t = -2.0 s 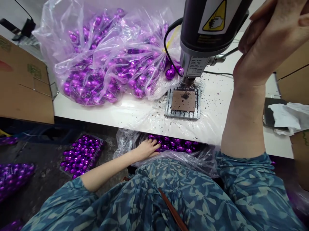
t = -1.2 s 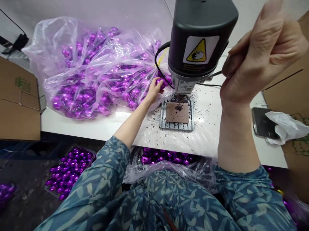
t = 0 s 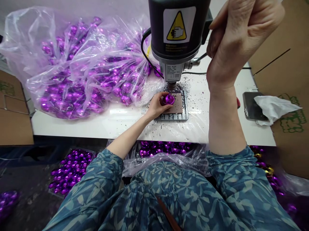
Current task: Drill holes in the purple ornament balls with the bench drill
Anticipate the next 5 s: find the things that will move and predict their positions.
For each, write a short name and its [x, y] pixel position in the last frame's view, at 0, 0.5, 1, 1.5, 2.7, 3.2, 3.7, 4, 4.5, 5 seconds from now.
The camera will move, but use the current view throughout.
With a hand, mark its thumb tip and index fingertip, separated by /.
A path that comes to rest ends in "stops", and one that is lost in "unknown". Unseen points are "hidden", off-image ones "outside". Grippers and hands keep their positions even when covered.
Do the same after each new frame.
drill feed lever: [204, 56] [204, 56] [200, 65] [200, 68] [202, 56] [199, 52] [201, 50] [200, 53] [203, 56] [203, 56]
purple ornament ball: hidden hidden hidden hidden hidden hidden [153, 79] [149, 93] [165, 99] [171, 100]
left hand: [172, 106]/[168, 95] [175, 107]/[170, 95] [175, 107]/[171, 95] [175, 107]/[171, 95] [148, 163]/[153, 155] unknown
right hand: outside/[214, 27] outside/[212, 31] [231, 50]/[200, 66] [218, 71]/[203, 88] outside/[217, 26] outside/[211, 27] outside/[210, 29] outside/[211, 25] outside/[212, 29] outside/[214, 27]

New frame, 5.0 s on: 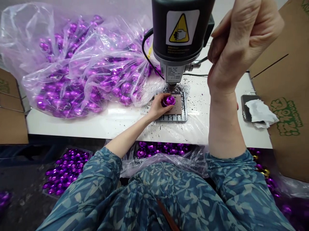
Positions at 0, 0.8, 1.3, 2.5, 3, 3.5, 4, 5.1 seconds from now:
drill feed lever: [204, 59] [202, 66] [201, 71] hidden [201, 59] [202, 55] [202, 56] [204, 60]
purple ornament ball: hidden hidden hidden [158, 71] [158, 71] [159, 71] [147, 80] [170, 101]
left hand: [173, 106]/[170, 95] [174, 107]/[169, 97] [174, 107]/[169, 97] [151, 159]/[151, 151] [149, 88]/[153, 89] [164, 73]/[161, 70] [146, 78]/[148, 74] [171, 107]/[169, 95]
right hand: outside/[216, 31] [233, 48]/[212, 77] [216, 76]/[205, 92] unknown

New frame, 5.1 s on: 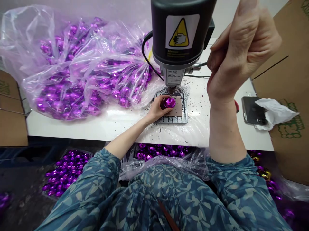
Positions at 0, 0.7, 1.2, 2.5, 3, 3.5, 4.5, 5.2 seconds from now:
drill feed lever: [204, 64] [201, 71] [200, 74] hidden hidden [203, 55] [202, 62] [204, 64]
purple ornament ball: hidden hidden hidden hidden hidden [161, 74] [158, 104] [168, 100]
left hand: [171, 109]/[169, 97] [173, 110]/[169, 98] [173, 110]/[169, 98] [159, 157]/[157, 154] unknown
right hand: [253, 0]/[210, 47] [234, 58]/[210, 85] [212, 89]/[199, 95] unknown

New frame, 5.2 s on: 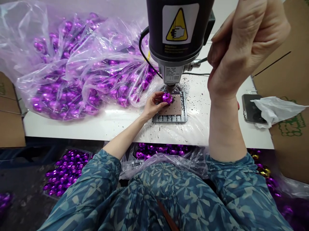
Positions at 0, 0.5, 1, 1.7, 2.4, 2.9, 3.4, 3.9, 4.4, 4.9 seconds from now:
drill feed lever: [204, 60] [204, 60] [202, 67] [200, 72] [200, 66] [201, 60] [202, 58] [202, 60] [205, 63] [205, 64]
purple ornament ball: [167, 98] [170, 101] [170, 101] [170, 101] [151, 146] hidden hidden hidden hidden hidden
purple ornament ball: hidden hidden hidden hidden hidden [147, 77] [149, 70] [150, 93] [156, 103] [159, 99]
left hand: [169, 102]/[163, 93] [174, 107]/[169, 98] [174, 106]/[167, 98] [174, 107]/[167, 97] [156, 147]/[155, 139] [143, 102]/[150, 100] [152, 72]/[153, 68] [144, 84]/[150, 84] [154, 90]/[157, 98] [160, 97]/[158, 94]
right hand: outside/[212, 37] outside/[210, 39] [232, 45]/[202, 68] [212, 83]/[199, 95] unknown

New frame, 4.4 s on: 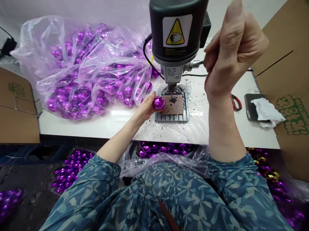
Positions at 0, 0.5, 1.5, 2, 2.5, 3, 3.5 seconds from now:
drill feed lever: [201, 63] [202, 64] [202, 64] [203, 57] [203, 58] [199, 68] [199, 70]
purple ornament ball: [159, 103] [161, 99] [163, 100] [169, 100] [172, 102] stops
left hand: [156, 90]/[160, 98] [163, 97]/[161, 95] [165, 101]/[162, 95] [171, 106]/[167, 95] [176, 108]/[171, 96] stops
right hand: [238, 8]/[207, 50] [241, 8]/[205, 49] [234, 18]/[201, 48] outside/[207, 12] outside/[206, 23] [230, 52]/[221, 31] [212, 74]/[205, 65]

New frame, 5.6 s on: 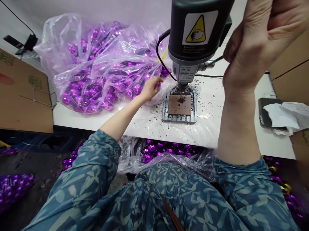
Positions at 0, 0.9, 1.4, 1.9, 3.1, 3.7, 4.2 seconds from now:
drill feed lever: [220, 58] [219, 60] [220, 61] [218, 61] [215, 70] [212, 74] hidden
purple ornament ball: [157, 85] [163, 93] [173, 97] [178, 99] [180, 102] [180, 102] [166, 117]
left hand: [160, 84]/[162, 83] [158, 87]/[160, 88] [173, 97]/[169, 92] [180, 104]/[175, 94] [185, 107]/[178, 98] [185, 107]/[178, 98] [169, 122]/[163, 113]
right hand: outside outside/[241, 4] outside/[246, 32] outside/[232, 44] [248, 45]/[225, 41] [221, 84]/[212, 78] unknown

